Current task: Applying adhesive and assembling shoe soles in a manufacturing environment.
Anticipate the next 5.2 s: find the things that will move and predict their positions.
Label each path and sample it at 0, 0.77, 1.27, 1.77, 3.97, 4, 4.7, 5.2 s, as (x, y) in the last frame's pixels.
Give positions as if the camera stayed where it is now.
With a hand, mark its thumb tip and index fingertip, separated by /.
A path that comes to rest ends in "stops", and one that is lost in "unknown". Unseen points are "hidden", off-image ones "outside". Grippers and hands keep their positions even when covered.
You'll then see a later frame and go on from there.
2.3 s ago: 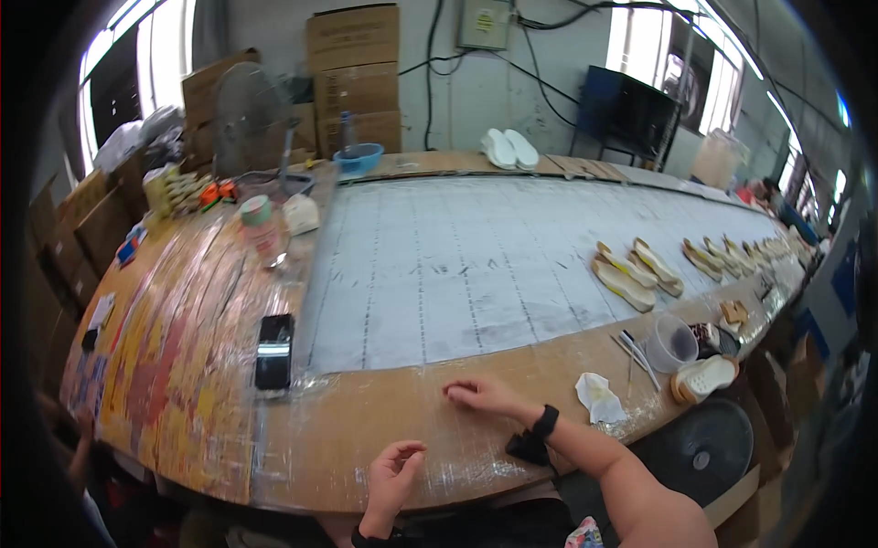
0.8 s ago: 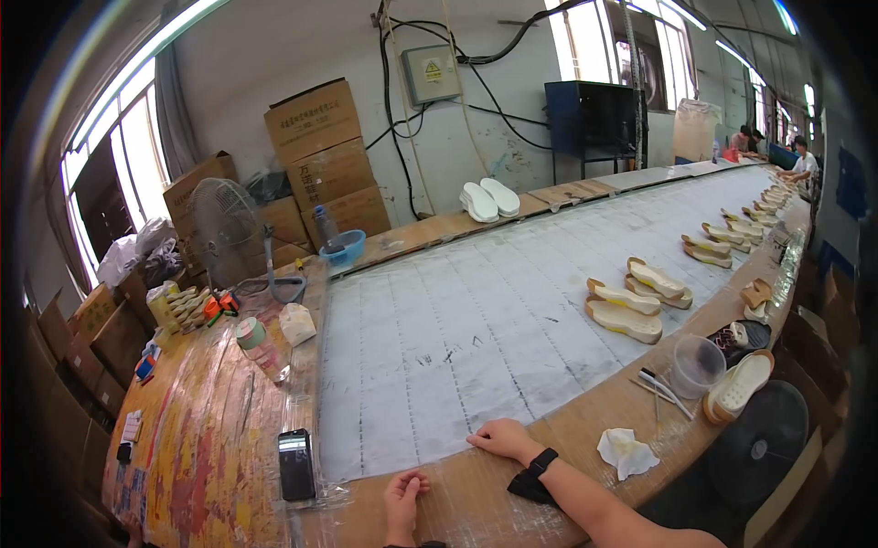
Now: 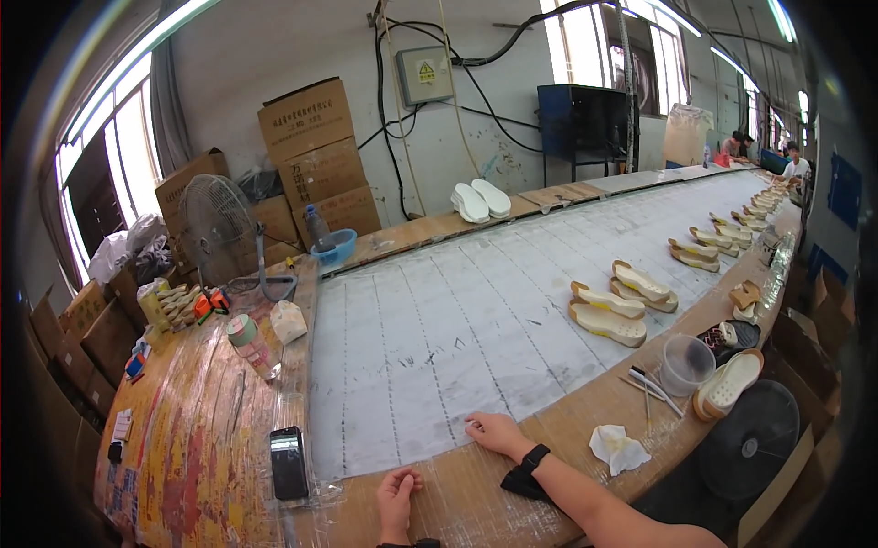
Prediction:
left hand: (409, 477)/(411, 470) (417, 475)/(419, 469) (424, 475)/(426, 469) (430, 473)/(432, 466) (459, 466)/(460, 459) (459, 466)/(461, 459) (457, 461)/(457, 454) (471, 463)/(471, 456)

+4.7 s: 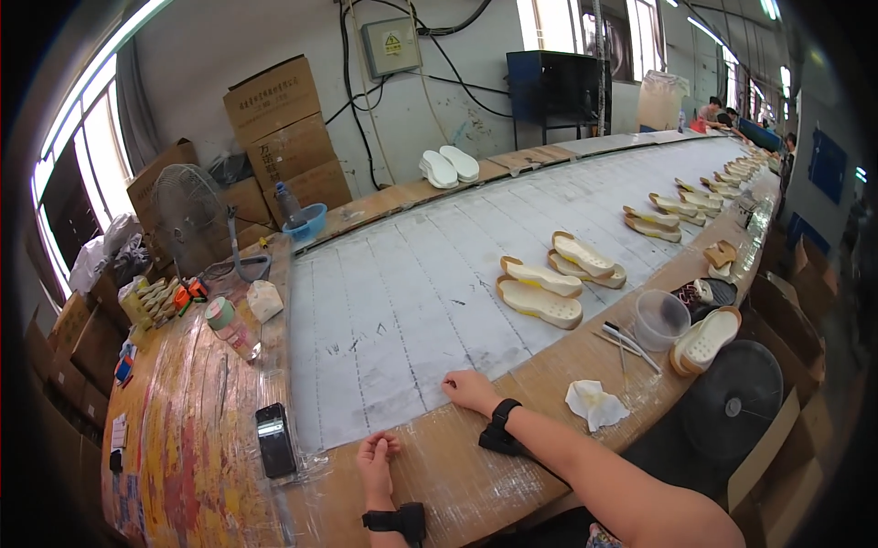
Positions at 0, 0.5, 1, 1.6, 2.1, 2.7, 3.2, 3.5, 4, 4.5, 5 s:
pair of white and tan shoe soles: (539, 293) (542, 291) (537, 305) (416, 412) (432, 444) (444, 481) (413, 464) (398, 478) (393, 470) stops
pair of white and tan shoe soles: (586, 260) (586, 260) (586, 260) (586, 260) (586, 260) (586, 260) (586, 260) (586, 260) (586, 260) (554, 281) (514, 298)
left hand: (384, 440)/(385, 433) (394, 442)/(396, 435) (396, 441)/(399, 434) (433, 455)/(425, 435) (477, 505)/(440, 475) (408, 512)/(407, 494) (416, 488)/(415, 462) (435, 521)/(423, 477) (407, 500)/(385, 480) (406, 494)/(387, 483) (404, 494)/(361, 477)
right hand: (445, 385)/(449, 384) (586, 274)/(590, 278) (565, 309)/(567, 299) (474, 422)/(448, 411) (493, 470)/(474, 454) (506, 491)/(487, 473) (465, 516)/(459, 442) outside/(469, 476) (556, 276)/(552, 279) (595, 273)/(598, 276) (539, 303)/(532, 306)

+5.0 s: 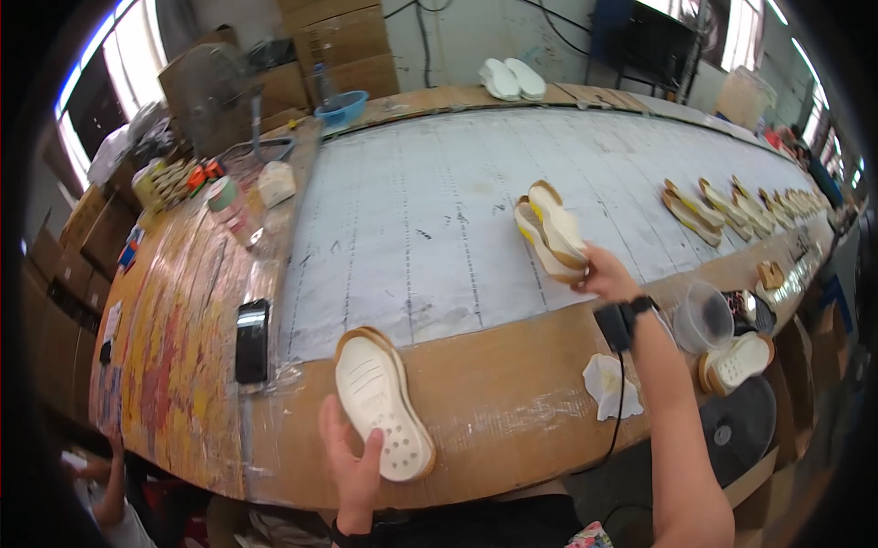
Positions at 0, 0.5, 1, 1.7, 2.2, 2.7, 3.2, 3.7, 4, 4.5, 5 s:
pair of white and tan shoe soles: (381, 404) (381, 404) (381, 404) hidden hidden (387, 406) (348, 458) (250, 538) (232, 542) (232, 542) hidden
pair of white and tan shoe soles: (551, 233) (427, 413) (410, 427) (393, 433) (374, 432) (339, 417) (320, 498) outside outside outside hidden
left hand: (369, 431)/(326, 401) (413, 438)/(382, 397) (456, 468)/(367, 425) (373, 435)/(392, 407) (369, 467)/(390, 427) (324, 431)/(348, 414) (346, 533)/(359, 500) outside outside (274, 470)/(271, 465) (328, 369)/(329, 361)
right hand: (575, 247)/(566, 248) (508, 432)/(486, 404) (494, 468)/(476, 431) (456, 520)/(464, 423) (453, 536)/(447, 492) (397, 450)/(394, 406) outside/(378, 532) (379, 526)/(353, 513) (392, 504)/(373, 495) (394, 491)/(378, 484) (378, 377)/(373, 372)

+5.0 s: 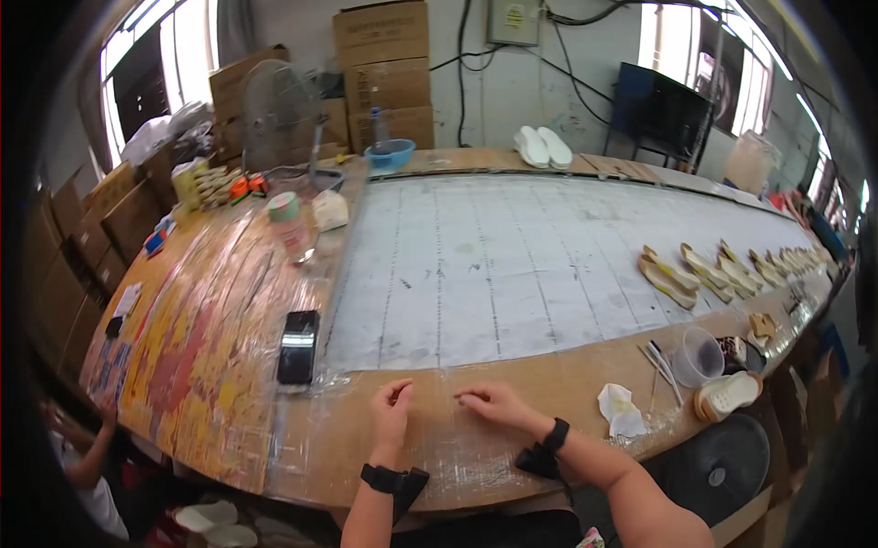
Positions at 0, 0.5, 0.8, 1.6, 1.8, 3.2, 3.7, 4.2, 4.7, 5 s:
right hand: (465, 399)/(457, 395) (479, 353)/(477, 352) (481, 350)/(479, 351) (472, 365)/(482, 365) (472, 364)/(482, 365) (485, 355)/(492, 358) stops

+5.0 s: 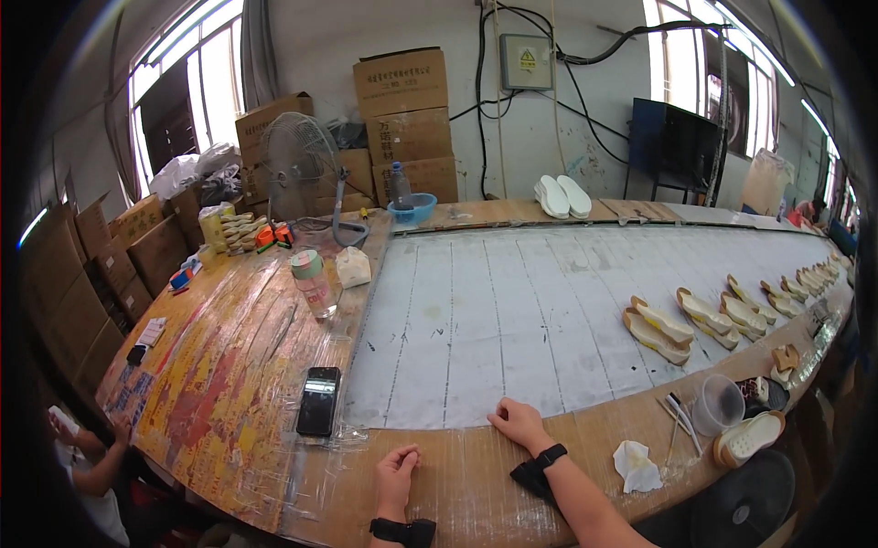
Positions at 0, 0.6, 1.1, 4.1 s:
left hand: (414, 453)/(416, 447) (414, 453)/(417, 447) (415, 454)/(417, 447) (432, 458)/(434, 451)
right hand: (490, 416)/(501, 415) (488, 418)/(497, 419) (489, 419)/(497, 419) (511, 418)/(517, 419)

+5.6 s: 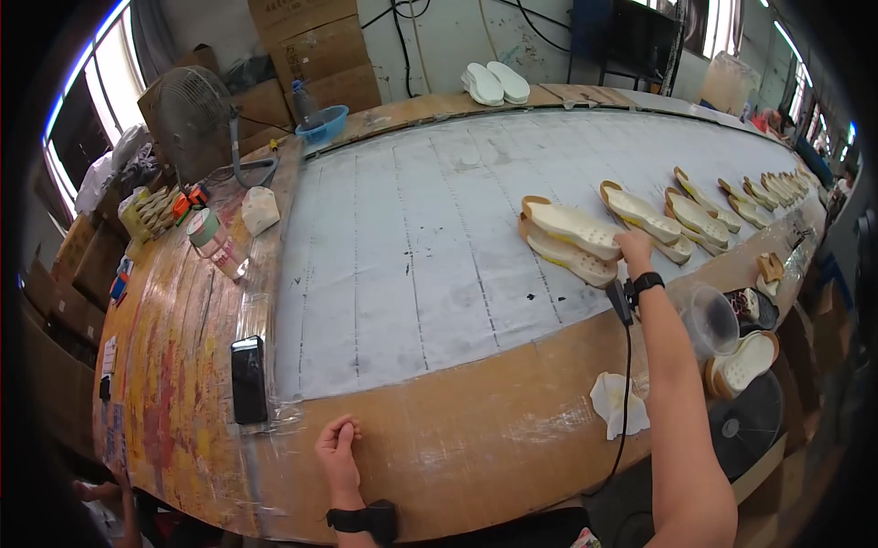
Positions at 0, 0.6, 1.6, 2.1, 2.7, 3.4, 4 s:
pair of white and tan shoe soles: (571, 241) (479, 309) (440, 464) (458, 457) (476, 458) (488, 444) (472, 482)
left hand: (347, 424)/(349, 416) (395, 432)/(390, 412) (437, 480)/(410, 443) (454, 502)/(448, 493) (467, 514)/(462, 501) (449, 517)/(445, 520) (355, 485)/(355, 487)
right hand: (618, 237)/(616, 240) (533, 341)/(509, 328) (483, 491)/(473, 454) (496, 495)/(497, 447) (506, 503)/(520, 443) (512, 505)/(526, 449) (510, 517)/(508, 464)

